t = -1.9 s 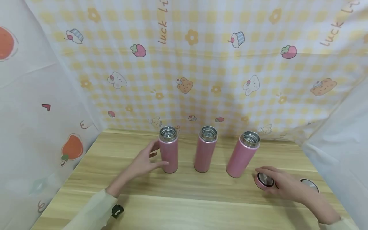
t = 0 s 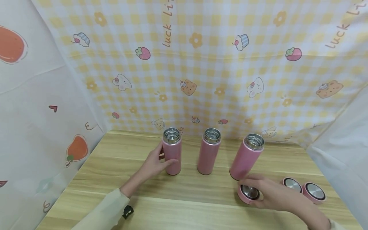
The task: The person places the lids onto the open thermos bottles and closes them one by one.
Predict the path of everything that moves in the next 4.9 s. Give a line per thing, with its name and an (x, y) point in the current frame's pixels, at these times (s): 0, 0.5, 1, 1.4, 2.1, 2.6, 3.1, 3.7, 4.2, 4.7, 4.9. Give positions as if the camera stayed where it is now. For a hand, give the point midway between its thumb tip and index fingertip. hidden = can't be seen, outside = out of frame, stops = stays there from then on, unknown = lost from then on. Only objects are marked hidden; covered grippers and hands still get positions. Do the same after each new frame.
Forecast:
pink thermos lid with steel top: (248, 193) (242, 191) (237, 189) (233, 188) (231, 187) (228, 185) (228, 184) (222, 181) (216, 178) (211, 176) (210, 175)
right hand: (241, 196) (234, 194) (230, 192) (226, 190) (224, 189) (221, 187) (220, 186) (214, 182) (209, 180) (204, 178) (203, 178)

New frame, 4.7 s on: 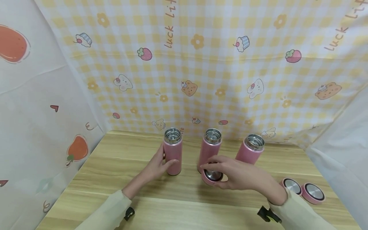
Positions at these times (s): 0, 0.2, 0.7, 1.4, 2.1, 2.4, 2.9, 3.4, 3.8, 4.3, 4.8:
pink thermos lid with steel top: (212, 176) (211, 175) (210, 172) (206, 170) (201, 165) (200, 162) (196, 156) (195, 153) (191, 147) (187, 140) (181, 134)
right hand: (205, 178) (204, 178) (202, 177) (198, 172) (193, 169) (191, 166) (189, 160) (187, 156) (181, 150) (178, 142) (173, 135)

